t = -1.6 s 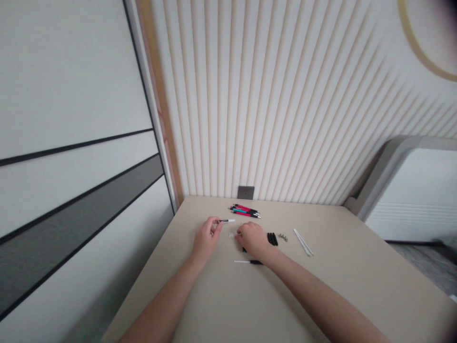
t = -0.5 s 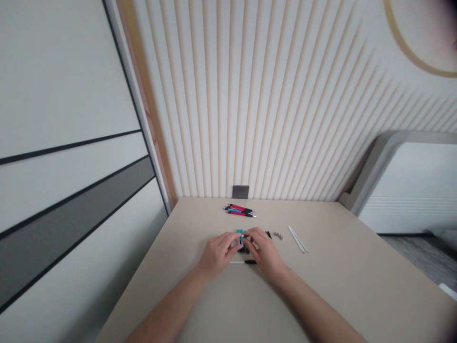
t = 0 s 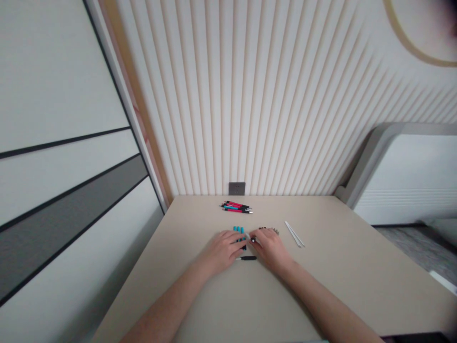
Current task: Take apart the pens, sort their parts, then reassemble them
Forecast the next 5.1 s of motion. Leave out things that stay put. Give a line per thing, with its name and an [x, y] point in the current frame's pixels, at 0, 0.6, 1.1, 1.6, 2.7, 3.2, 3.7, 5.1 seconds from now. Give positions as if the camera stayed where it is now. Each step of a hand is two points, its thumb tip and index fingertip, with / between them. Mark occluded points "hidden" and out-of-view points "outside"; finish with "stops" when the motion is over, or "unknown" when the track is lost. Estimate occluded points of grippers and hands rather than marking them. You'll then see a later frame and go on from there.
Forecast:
white ink refill: [238, 258] [238, 258] [238, 258] [238, 258] [238, 258] [240, 249] [235, 234] [293, 230]
black pen grip section: [248, 258] [248, 258] [248, 258] [248, 258] [248, 257] [250, 247] [257, 249] [249, 250]
left hand: [243, 253]/[250, 245] [242, 252]/[249, 244] [229, 238]/[233, 228] [230, 233]/[232, 237] [228, 236]/[232, 229] [236, 248]/[239, 248] [227, 237]/[229, 237] [238, 244]/[243, 242]
right hand: [255, 241]/[252, 240] [255, 245]/[248, 246] [249, 248]/[247, 247] [247, 248]/[244, 243] [246, 260]/[243, 261] [250, 250]/[243, 245] [254, 249]/[248, 249] [296, 224]/[292, 224]

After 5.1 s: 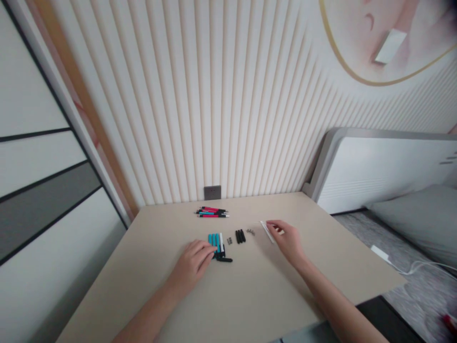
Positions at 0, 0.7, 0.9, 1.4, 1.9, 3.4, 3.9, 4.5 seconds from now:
left hand: [212, 255]/[218, 252] [218, 262]/[228, 258] stops
right hand: [269, 225]/[266, 225] [274, 235]/[271, 237] [271, 236]/[268, 238] [251, 233]/[250, 228] [249, 235]/[246, 238] [251, 239]/[246, 236] [256, 238]/[253, 238] [256, 238]/[252, 238]

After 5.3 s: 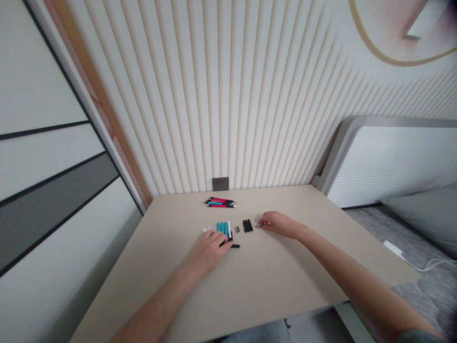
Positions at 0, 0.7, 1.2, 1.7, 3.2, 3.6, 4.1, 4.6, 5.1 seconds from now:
black pen grip section: [234, 246] [234, 246] [234, 246] [234, 246] [234, 245] [226, 230] [227, 231] [248, 213] [249, 216]
left hand: [226, 247]/[232, 245] [227, 250]/[231, 250] [227, 250]/[231, 250] [228, 249]/[232, 250] [228, 247]/[232, 245] [222, 236]/[225, 234] [225, 239]/[227, 233] [223, 238]/[225, 236] [222, 238]/[224, 239]
right hand: [264, 228]/[260, 227] [257, 228]/[253, 225] [259, 227]/[257, 223] [261, 228]/[257, 226] [248, 240]/[242, 234] [227, 234]/[225, 237] [227, 235]/[224, 235] [247, 219]/[245, 215] [253, 215]/[254, 214]

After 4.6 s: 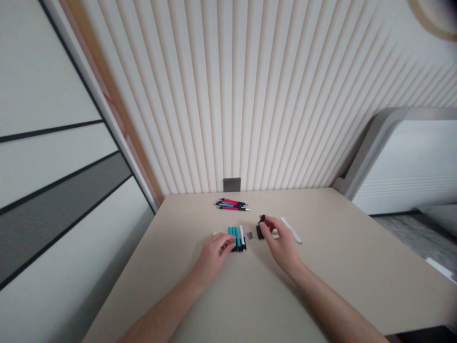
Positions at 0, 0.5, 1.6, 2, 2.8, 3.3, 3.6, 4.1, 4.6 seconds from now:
left hand: [235, 244]/[237, 242] [234, 245]/[236, 245] [235, 245]/[237, 241] [234, 245]/[237, 242] [235, 245]/[238, 241] [235, 246]/[237, 241] [234, 246]/[238, 242] [236, 243]/[236, 235] [241, 250]/[247, 242]
right hand: [261, 225]/[259, 220] [268, 220]/[269, 219] [256, 238]/[252, 237] [255, 239]/[249, 233] [257, 238]/[251, 232] [258, 237]/[255, 232] [258, 239]/[255, 234] [241, 255]/[236, 241] [250, 238]/[248, 232]

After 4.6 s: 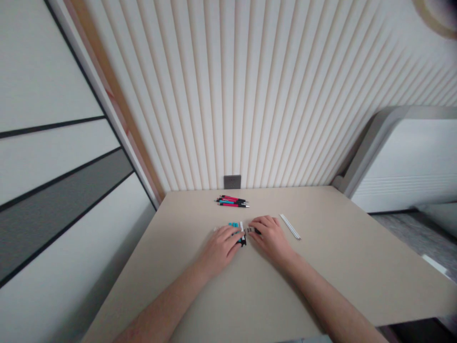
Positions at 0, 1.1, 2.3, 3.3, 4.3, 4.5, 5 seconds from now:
pink pen barrel: hidden hidden [232, 202] [229, 230] stops
black pen grip with refill: hidden hidden [243, 204] [247, 231] stops
left hand: [241, 245]/[247, 237] [243, 247]/[246, 245] [201, 223]/[206, 219] [215, 234]/[219, 230] stops
right hand: [250, 234]/[248, 228] [248, 236]/[244, 234] [248, 205]/[250, 208] [255, 236]/[254, 237] [257, 232]/[254, 233] [259, 229]/[254, 226] [257, 229]/[253, 235]

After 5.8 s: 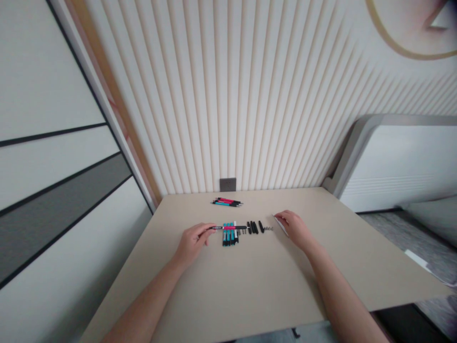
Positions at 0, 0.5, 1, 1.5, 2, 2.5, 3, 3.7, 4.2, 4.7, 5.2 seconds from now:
pink pen barrel: [225, 228] [225, 227] [225, 227] [228, 232] [230, 236] [230, 234] [230, 236] [229, 234] [220, 224] [216, 220] [228, 236]
black pen grip with refill: [241, 227] [241, 226] [241, 226] [243, 232] [244, 236] [245, 233] [247, 235] [247, 233] [250, 228] [243, 247] [241, 256]
silver pen tip: [275, 216] [273, 226] stops
left hand: [212, 230]/[216, 228] [212, 230]/[216, 227] [212, 230]/[215, 227] [215, 234]/[219, 231] [218, 239]/[222, 235] [217, 237]/[223, 233] [217, 238]/[223, 234] [217, 237]/[222, 233] [209, 227]/[212, 224] [208, 225]/[208, 225] [217, 237]/[219, 236]
right hand: [279, 218]/[274, 219] [277, 230]/[271, 226] [276, 230]/[270, 226] [265, 224]/[259, 221] [248, 236]/[250, 246] [250, 234]/[246, 232] [248, 240]/[246, 234] [249, 237]/[245, 233] [252, 233]/[247, 231] [247, 251]/[240, 249] [245, 244]/[238, 237]

